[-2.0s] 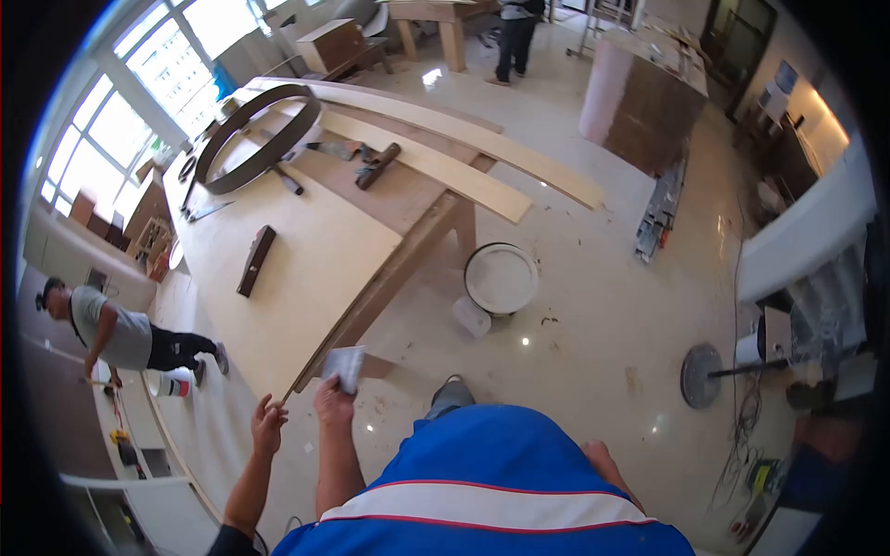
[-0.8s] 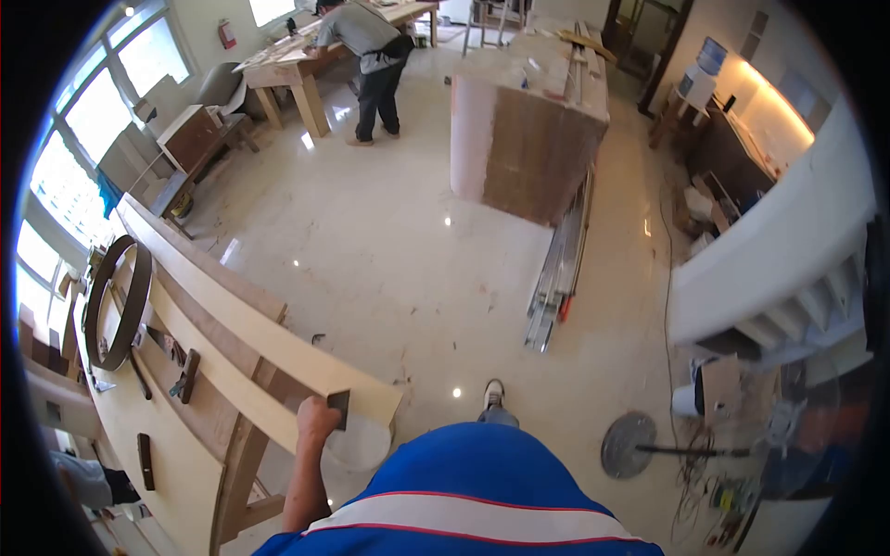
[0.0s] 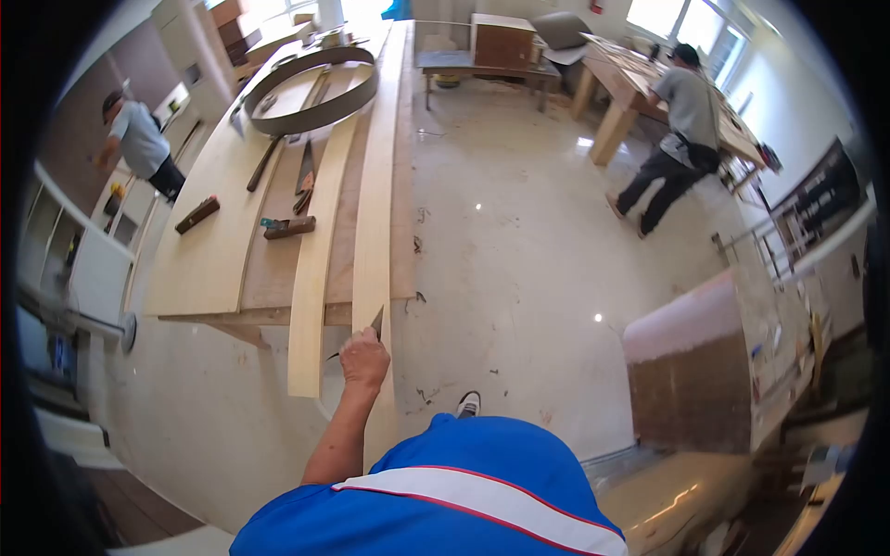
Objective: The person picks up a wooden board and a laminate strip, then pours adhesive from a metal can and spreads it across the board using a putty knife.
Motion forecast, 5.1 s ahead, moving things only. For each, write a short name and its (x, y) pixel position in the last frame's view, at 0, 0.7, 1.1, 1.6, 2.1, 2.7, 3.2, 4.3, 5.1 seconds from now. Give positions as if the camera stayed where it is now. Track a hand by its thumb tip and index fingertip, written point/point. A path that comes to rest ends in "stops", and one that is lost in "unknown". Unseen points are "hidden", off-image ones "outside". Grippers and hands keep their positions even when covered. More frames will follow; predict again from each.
metal putty knife: (377, 324) (370, 280) (356, 227) (343, 171) (339, 165) stops
long pale wooden board: (375, 188) (375, 188) (375, 188) (375, 188) (385, 107) (395, 104) (406, 97) (416, 116) (414, 169)
left hand: (379, 338)/(373, 343) (380, 277)/(377, 280) (392, 208)/(389, 212) (348, 150)/(345, 151) (398, 156)/(365, 147) (404, 144)/(380, 133) (409, 132)/(397, 124) (423, 142)/(405, 141) (428, 157)/(402, 149)
right hand: (574, 480)/(572, 483) (594, 332)/(596, 335) (589, 252)/(590, 255) (562, 229)/(561, 230) (522, 180)/(520, 183) (440, 95)/(439, 107) (408, 71)/(399, 82) (414, 81)/(406, 92) (415, 88)/(413, 100)

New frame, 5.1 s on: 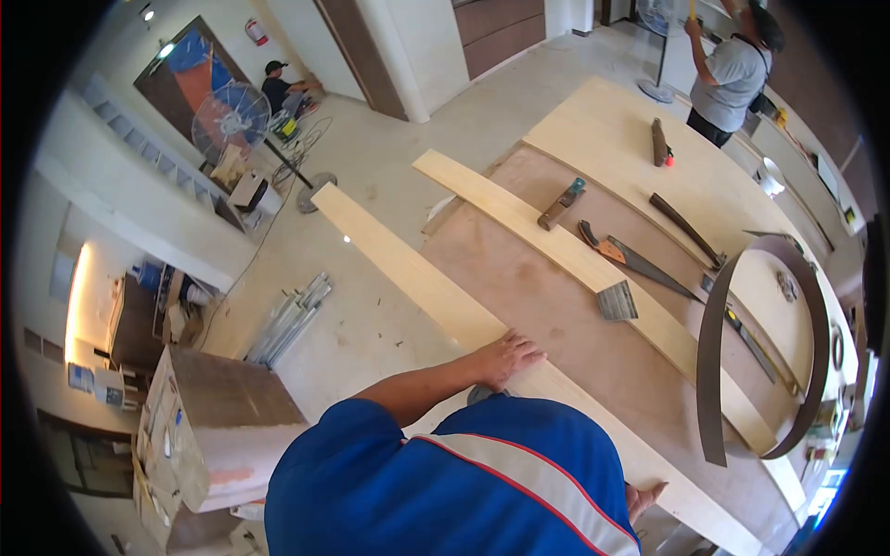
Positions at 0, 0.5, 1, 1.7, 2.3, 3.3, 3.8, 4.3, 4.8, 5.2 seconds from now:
long pale wooden board: (556, 389) (567, 386) (571, 394) (585, 398) (544, 384) (580, 410) (592, 402) (561, 376) (569, 371) (561, 373)
left hand: (508, 376)/(542, 356) (513, 379)/(546, 355) (522, 382)/(555, 355) (537, 364)/(565, 338) (467, 269)/(474, 246) (439, 255)/(455, 245) (438, 283)/(467, 249) (501, 293)/(510, 262) (393, 218)/(390, 200) (372, 204)/(367, 198)
right hand: (667, 481)/(657, 470) (672, 476)/(659, 466) (666, 475)/(642, 477) (661, 466)/(646, 475) (618, 440)/(631, 441) (651, 450)/(643, 444) (661, 446)/(653, 443) (640, 413)/(659, 418) (563, 376)/(606, 349) (537, 353)/(569, 314)

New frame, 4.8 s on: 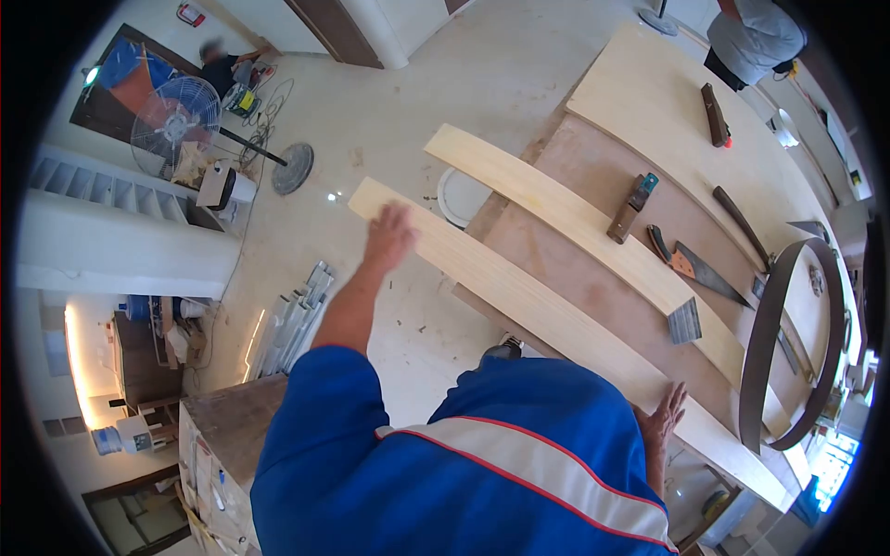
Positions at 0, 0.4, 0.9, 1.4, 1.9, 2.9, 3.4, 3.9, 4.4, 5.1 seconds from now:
long pale wooden board: (612, 354) (616, 362) (635, 376) (643, 383) (694, 417) (669, 394) stops
brown-grey flexible laminate strip: (793, 342) (793, 342) (793, 342) (793, 342) (793, 342) (834, 285) (838, 296) (834, 288) (857, 345) hidden
left hand: (416, 234)/(406, 208) (377, 206)/(368, 197) (404, 224)/(389, 211) (487, 239)/(481, 209) (590, 361)/(613, 334) (742, 364)/(723, 339) (709, 352)/(711, 338) (706, 346)/(700, 342) (738, 463)/(744, 445) (798, 411)/(799, 391)
right hand: (634, 409)/(676, 382) (613, 395)/(647, 353) (639, 413)/(673, 375) (640, 413)/(676, 377) (649, 415)/(681, 386) (703, 386)/(698, 378) (726, 439)/(726, 435) (779, 447)/(768, 456) (755, 504)/(754, 499) outside

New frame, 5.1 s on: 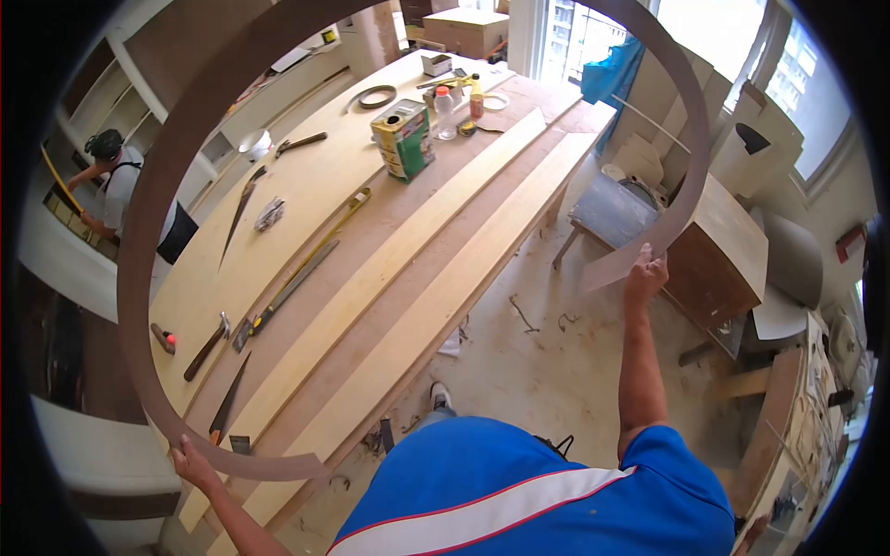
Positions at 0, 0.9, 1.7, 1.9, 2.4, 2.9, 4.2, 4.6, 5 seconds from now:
brown-grey flexible laminate strip: (257, 42) (433, 47) (580, 11) (588, 12) (598, 28) (459, 7) (476, 27) (472, 67) (465, 135)
left hand: (181, 437)/(175, 433) (226, 265)/(223, 268) (172, 157)/(176, 105) (214, 100)/(207, 63) (306, 55)/(271, 62) (326, 67)/(300, 72) (369, 141)/(367, 126) (333, 190)/(322, 154) (319, 270)/(296, 244)
right hand: (648, 247)/(649, 244) (673, 184)/(671, 187) (585, 105)/(582, 107) (575, 108)/(572, 110) (571, 125)/(571, 126) (607, 66)/(591, 80) outside (608, 7)/(604, 7) (599, 73)/(592, 73)

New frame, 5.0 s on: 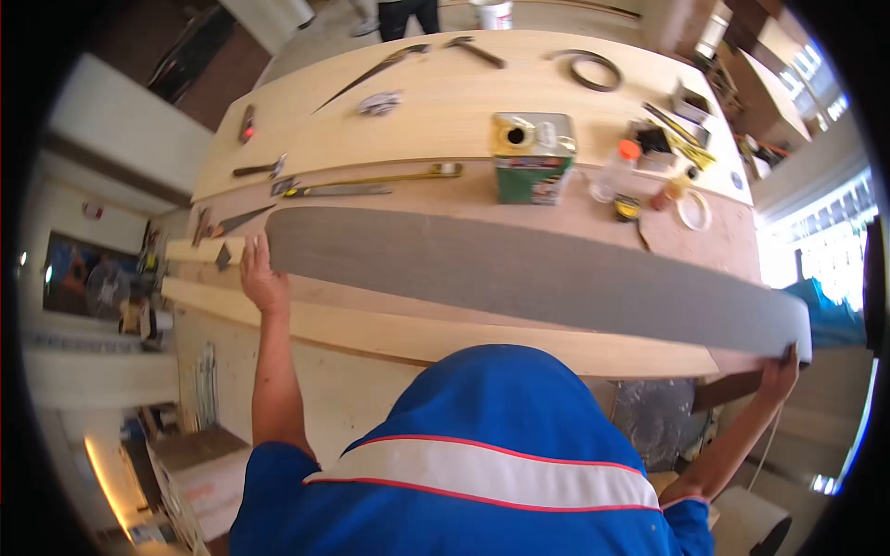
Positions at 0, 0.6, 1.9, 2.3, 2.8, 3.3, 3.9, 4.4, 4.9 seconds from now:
long pale wooden board: (389, 336) (389, 336) (389, 336) (169, 293) (168, 288) (182, 292) stops
long pale wooden board: (197, 252) (197, 252) (197, 252) (197, 252) (197, 252) (237, 268) (271, 283) (317, 281) (277, 269)
brown-grey flexible laminate strip: (515, 271) (354, 331) (302, 322) (294, 318) (293, 303) (299, 313) (299, 313) (331, 316) (328, 313)
left hand: (274, 259)/(261, 231) (260, 334)/(246, 314) (265, 314)/(250, 327) (263, 315)/(266, 323) (259, 299)/(250, 305) (316, 248)/(307, 237) (291, 286)/(269, 284) (290, 318)/(267, 321) (281, 322)/(269, 329)
right hand: (794, 346)/(792, 333) (663, 365)/(659, 361) (510, 357)/(508, 373) (526, 338)/(520, 355) (525, 329)/(545, 339) (466, 272)/(483, 238) (467, 284)/(493, 255) (463, 291)/(489, 261) (430, 319)/(420, 293)

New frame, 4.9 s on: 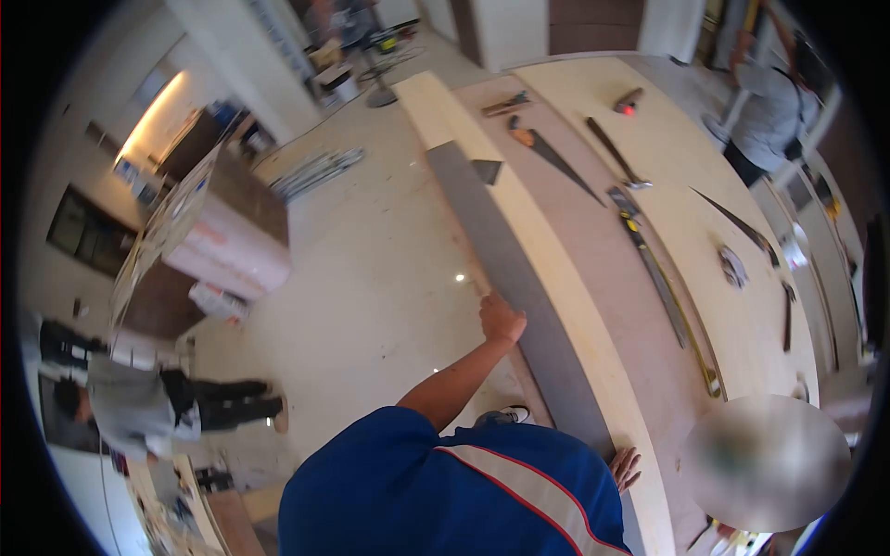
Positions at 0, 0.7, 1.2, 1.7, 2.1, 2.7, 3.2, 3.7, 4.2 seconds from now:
metal putty knife: (487, 171) (487, 171) (487, 171) (485, 170) (485, 158) (456, 150) (416, 175) (427, 184) (446, 177)
brown-grey flexible laminate strip: (545, 347) (516, 269) stops
left hand: (517, 312)/(497, 297) (400, 488)/(395, 486) (358, 374)/(350, 372) (343, 382)/(334, 385) (328, 320)/(318, 319) (371, 172)/(373, 171) (410, 172)/(423, 177) (423, 172)/(430, 178) (443, 164)/(444, 166)
right hand: (602, 460)/(628, 448) (579, 410)/(589, 393) (527, 317)/(545, 292) (490, 188)/(494, 156) (490, 174)/(494, 147) (465, 147)/(468, 143) (420, 176)/(424, 178) (500, 261)/(513, 274) (564, 430)/(556, 436)

